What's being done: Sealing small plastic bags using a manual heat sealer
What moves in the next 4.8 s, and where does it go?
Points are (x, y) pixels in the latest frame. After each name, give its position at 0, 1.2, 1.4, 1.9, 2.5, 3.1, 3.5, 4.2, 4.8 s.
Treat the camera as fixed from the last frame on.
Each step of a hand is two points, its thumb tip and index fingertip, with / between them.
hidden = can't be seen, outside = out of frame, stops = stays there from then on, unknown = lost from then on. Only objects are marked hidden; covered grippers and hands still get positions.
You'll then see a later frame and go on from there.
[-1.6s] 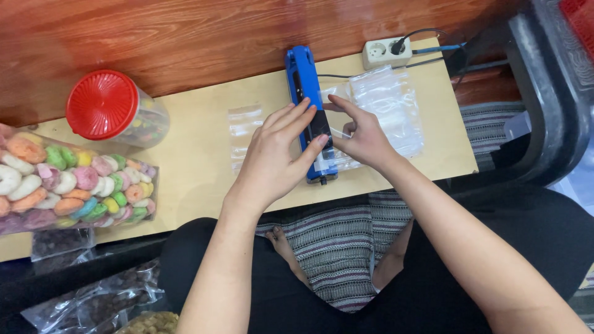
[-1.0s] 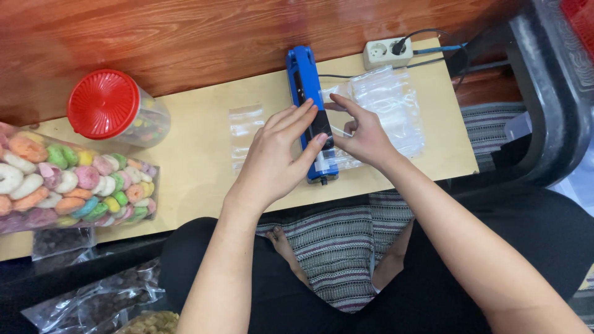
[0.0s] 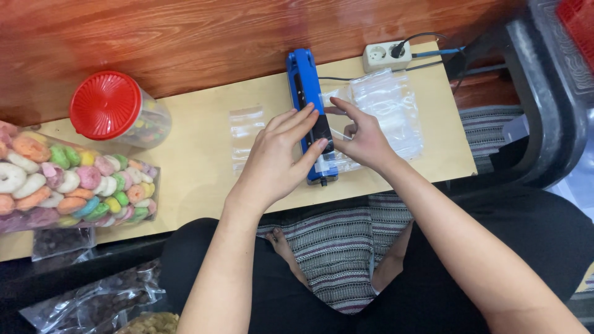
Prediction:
clear plastic zip bag: (340, 131) (340, 131) (340, 132) (341, 131) (342, 131) (341, 132) (342, 134) (369, 95) (351, 124)
left hand: (324, 143)/(320, 113) (319, 171)/(314, 135) (318, 170)/(313, 133) (317, 171)/(313, 138) (317, 170)/(312, 137) (322, 166)/(314, 130) (307, 118)/(290, 73) (316, 115)/(298, 79) (318, 115)/(317, 105)
right hand: (327, 137)/(333, 98) (337, 128)/(333, 98) (338, 127)/(332, 98) (338, 128)/(332, 97) (339, 129)/(333, 97) (342, 131)/(334, 98) (340, 126)/(332, 96) (375, 111)/(382, 51) (354, 134)/(350, 83)

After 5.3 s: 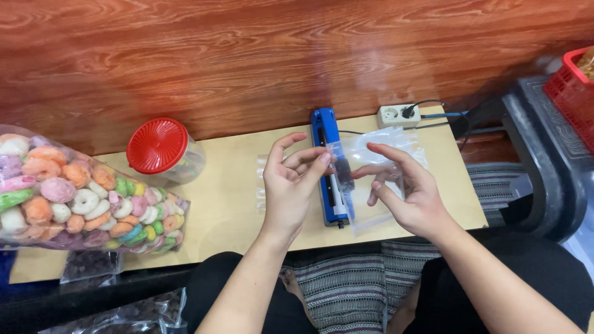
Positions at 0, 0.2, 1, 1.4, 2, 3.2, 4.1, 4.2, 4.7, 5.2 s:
clear plastic zip bag: (368, 183) (367, 184) (380, 171) (382, 166) (375, 162) (335, 142) (357, 130) (351, 135) (363, 127) (337, 128)
left hand: (327, 158)/(307, 135) (324, 157)/(305, 138) (358, 189)/(352, 161) (361, 203)/(350, 167) (361, 197)/(359, 207) (306, 143)/(310, 135) (360, 176)/(347, 173) (359, 176)/(347, 173) (350, 168)/(345, 182) (352, 162)/(346, 180)
right hand: (374, 184)/(367, 144) (374, 186)/(366, 146) (385, 171)/(397, 122) (387, 164)/(410, 112) (381, 165)/(407, 111) (376, 157)/(369, 164) (358, 183)/(347, 157) (361, 183)/(349, 158) (355, 172)/(348, 159) (358, 164)/(351, 166)

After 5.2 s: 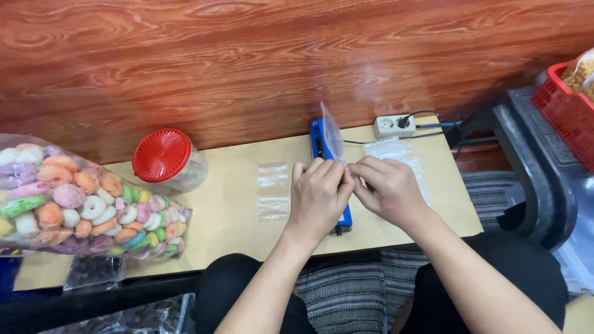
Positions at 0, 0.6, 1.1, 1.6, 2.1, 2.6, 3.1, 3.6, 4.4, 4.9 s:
clear plastic zip bag: (332, 137) (324, 136) (315, 137) (323, 130) (303, 123) (328, 105) (294, 138) (295, 142) (302, 146) (309, 148)
left hand: (346, 170)/(341, 187) (341, 167)/(337, 183) (341, 155)/(339, 170) (337, 150)/(333, 167) (339, 148)/(335, 158) (364, 155)/(359, 163) (249, 131)/(317, 87) (254, 133)/(318, 91) (265, 120)/(301, 90) (327, 124)/(326, 119)
right hand: (353, 171)/(346, 173) (352, 166)/(343, 169) (350, 154)/(344, 159) (352, 146)/(352, 149) (350, 162)/(339, 134) (363, 181)/(342, 124) (323, 202)/(298, 162) (319, 204)/(299, 170) (329, 194)/(298, 163) (331, 193)/(305, 168)

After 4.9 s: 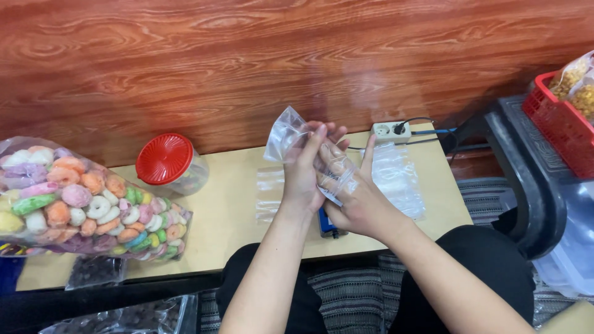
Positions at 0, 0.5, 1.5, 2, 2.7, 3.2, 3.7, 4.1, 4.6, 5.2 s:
clear plastic zip bag: (304, 151) (320, 136) (315, 188) (321, 199) (322, 234) (321, 214) (318, 214) (327, 209) (329, 196) (348, 186)
left hand: (322, 129)/(321, 124) (309, 131)/(213, 112) (348, 200)/(333, 149) (344, 223)/(341, 175) (346, 209)/(340, 202) (341, 193)/(335, 192) (339, 191)/(332, 189) (305, 168)/(310, 162) (313, 169)/(313, 167) (336, 186)/(335, 182)
right hand: (326, 195)/(301, 170) (343, 163)/(340, 163) (365, 191)/(343, 192) (336, 208)/(326, 214) (352, 196)/(348, 201) (346, 182)/(351, 187) (344, 184)/(348, 188) (368, 162)/(362, 177) (364, 162)/(360, 174) (370, 173)/(360, 176)

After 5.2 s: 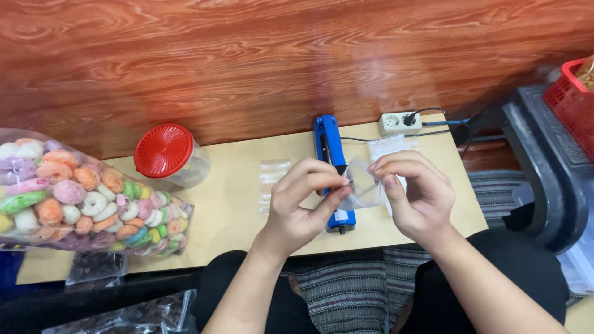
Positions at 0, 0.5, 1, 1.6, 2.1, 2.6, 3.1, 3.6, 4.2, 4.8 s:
clear plastic zip bag: (362, 186) (348, 159) (353, 164) (333, 193) (328, 204) (323, 203) (312, 189) (316, 191) (290, 179) (332, 166)
left hand: (349, 186)/(349, 182) (345, 209)/(352, 208) (365, 201)/(362, 158) (348, 188)/(328, 135) (338, 235)/(347, 185) (342, 238)/(343, 184) (346, 216)/(335, 168) (354, 204)/(336, 177) (336, 184)/(337, 164) (337, 187)/(316, 144)
right hand: (386, 171)/(375, 174) (398, 199)/(394, 194) (387, 173)/(378, 169) (349, 200)/(340, 190) (337, 214)/(323, 221) (349, 230)/(331, 229) (383, 183)/(368, 171) (358, 192)/(348, 173) (324, 212)/(322, 191) (351, 171)/(356, 149)

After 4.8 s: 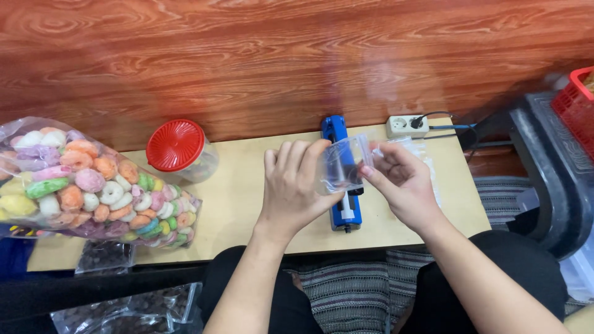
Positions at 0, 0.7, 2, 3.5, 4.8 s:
clear plastic zip bag: (342, 164) (353, 161) (337, 220) (405, 177) hidden
clear plastic zip bag: (289, 176) (289, 176) (289, 176) (287, 181) (327, 151)
left hand: (347, 184)/(328, 142) (329, 173)/(327, 165) (342, 168)/(342, 190) (296, 188)/(274, 171) (330, 135)/(323, 148)
right hand: (361, 170)/(366, 148) (394, 137)/(392, 144) (358, 175)/(364, 186) (420, 155)/(427, 133) (384, 204)/(373, 197)

